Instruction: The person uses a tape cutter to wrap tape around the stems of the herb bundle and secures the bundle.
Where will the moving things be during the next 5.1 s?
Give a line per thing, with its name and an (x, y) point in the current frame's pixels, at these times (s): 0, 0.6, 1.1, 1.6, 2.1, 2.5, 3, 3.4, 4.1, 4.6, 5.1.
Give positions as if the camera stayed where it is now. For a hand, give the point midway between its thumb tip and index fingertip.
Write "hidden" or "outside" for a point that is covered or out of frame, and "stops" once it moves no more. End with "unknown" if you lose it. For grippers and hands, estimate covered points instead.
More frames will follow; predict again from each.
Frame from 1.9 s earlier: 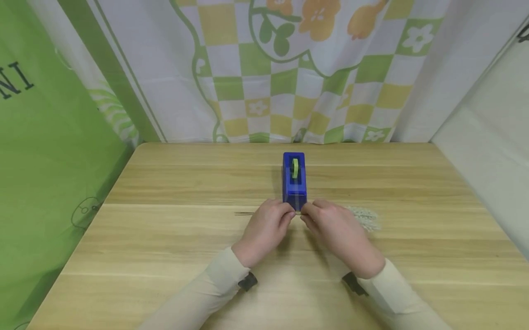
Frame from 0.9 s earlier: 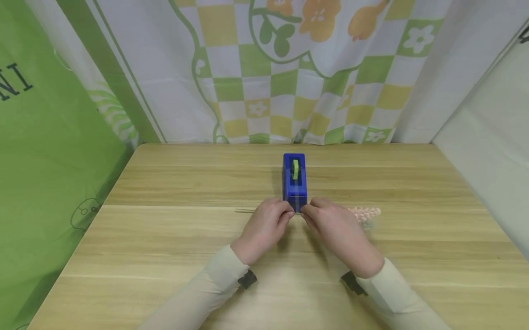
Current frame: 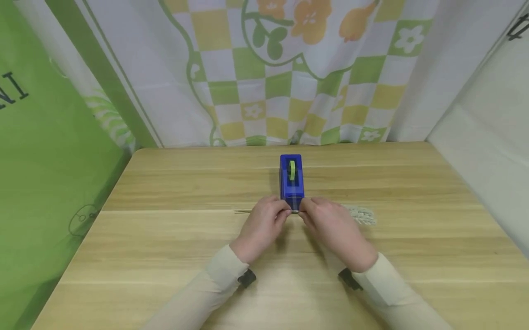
green and pink herb bundle: (354, 215) (351, 208) (352, 208) (352, 212) (349, 209) stops
left hand: (294, 212) (294, 211) (295, 209) (293, 207) (294, 206) (295, 207) (294, 206) (291, 193) (295, 191) stops
right hand: (306, 214) (304, 213) (305, 211) (304, 209) (302, 208) stops

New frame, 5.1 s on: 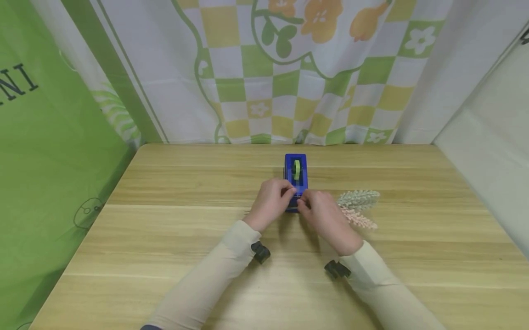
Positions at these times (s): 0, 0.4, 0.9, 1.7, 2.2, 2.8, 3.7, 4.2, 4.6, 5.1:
green and pink herb bundle: (351, 207) (351, 209) (356, 213) (356, 213) (357, 212) (358, 212) (359, 215) (358, 209) (360, 213) (361, 218)
left hand: (299, 191) (299, 191) (293, 195) (299, 212) stops

